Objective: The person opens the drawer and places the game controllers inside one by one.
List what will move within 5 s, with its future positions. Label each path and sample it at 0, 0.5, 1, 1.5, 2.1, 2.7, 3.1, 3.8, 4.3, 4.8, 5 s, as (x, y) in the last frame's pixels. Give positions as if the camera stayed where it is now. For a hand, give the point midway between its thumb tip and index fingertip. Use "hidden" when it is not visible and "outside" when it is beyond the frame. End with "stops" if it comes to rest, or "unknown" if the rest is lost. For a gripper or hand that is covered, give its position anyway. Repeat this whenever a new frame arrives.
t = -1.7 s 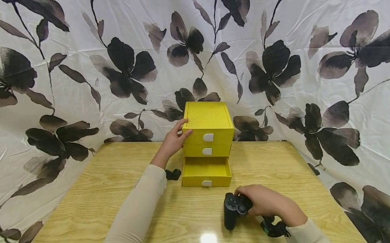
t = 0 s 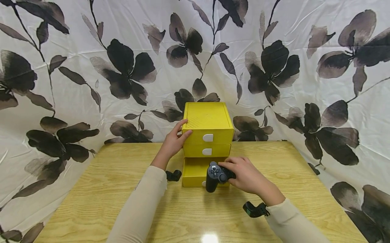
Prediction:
black game controller: (221, 174) (217, 168) (213, 162) (210, 159) (207, 159) (206, 163) (205, 164) (205, 165) stops
right hand: (217, 172) (212, 165) (209, 160) (205, 157) (202, 156) (201, 161) (200, 163) (200, 164) (200, 166) stops

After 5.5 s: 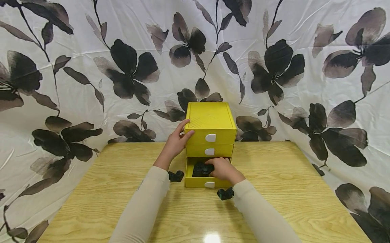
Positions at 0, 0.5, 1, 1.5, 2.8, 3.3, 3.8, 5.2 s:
right hand: (202, 169) (203, 168) (205, 165) (208, 166) (209, 180) (208, 181) (207, 181) (208, 171)

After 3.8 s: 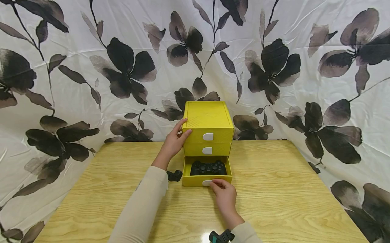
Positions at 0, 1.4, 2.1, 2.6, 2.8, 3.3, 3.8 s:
black game controller: (208, 168) (208, 163) (208, 159) hidden hidden hidden hidden
yellow drawer with white handle: (207, 177) (208, 170) (207, 166) (207, 164) (207, 163) (207, 161) hidden
right hand: (205, 180) (206, 171) (205, 166) (205, 163) stops

